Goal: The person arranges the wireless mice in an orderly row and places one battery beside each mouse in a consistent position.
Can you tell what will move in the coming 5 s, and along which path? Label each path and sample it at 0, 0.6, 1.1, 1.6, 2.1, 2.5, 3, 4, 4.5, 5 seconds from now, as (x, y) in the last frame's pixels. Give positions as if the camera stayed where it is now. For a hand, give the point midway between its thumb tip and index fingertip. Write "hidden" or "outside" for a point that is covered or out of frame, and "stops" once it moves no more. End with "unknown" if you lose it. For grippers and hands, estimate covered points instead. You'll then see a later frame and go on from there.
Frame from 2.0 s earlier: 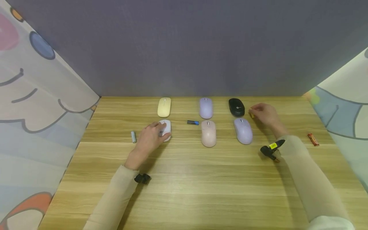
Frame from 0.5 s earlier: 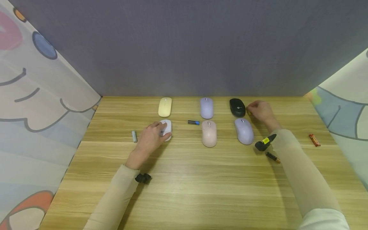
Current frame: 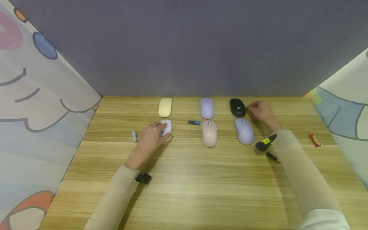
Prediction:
red battery: (315, 140) (315, 140) (315, 140) (315, 140) hidden hidden hidden (309, 136) (303, 130) (287, 122)
right hand: (252, 107) (253, 107) (263, 107) (278, 113) (295, 121) (306, 128) (315, 135) (316, 137) (306, 131) (289, 122)

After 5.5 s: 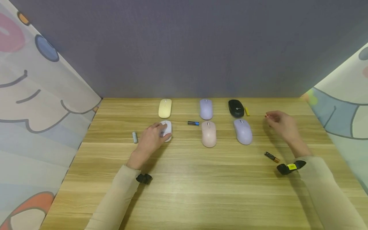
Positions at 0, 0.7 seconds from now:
red battery: (269, 117) (251, 111)
right hand: (271, 116) (251, 110)

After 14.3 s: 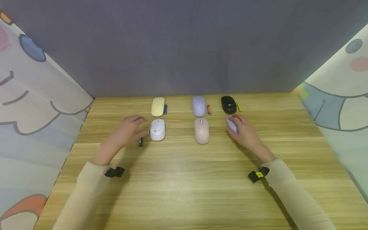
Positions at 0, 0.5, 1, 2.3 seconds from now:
left hand: (144, 127) (126, 135) stops

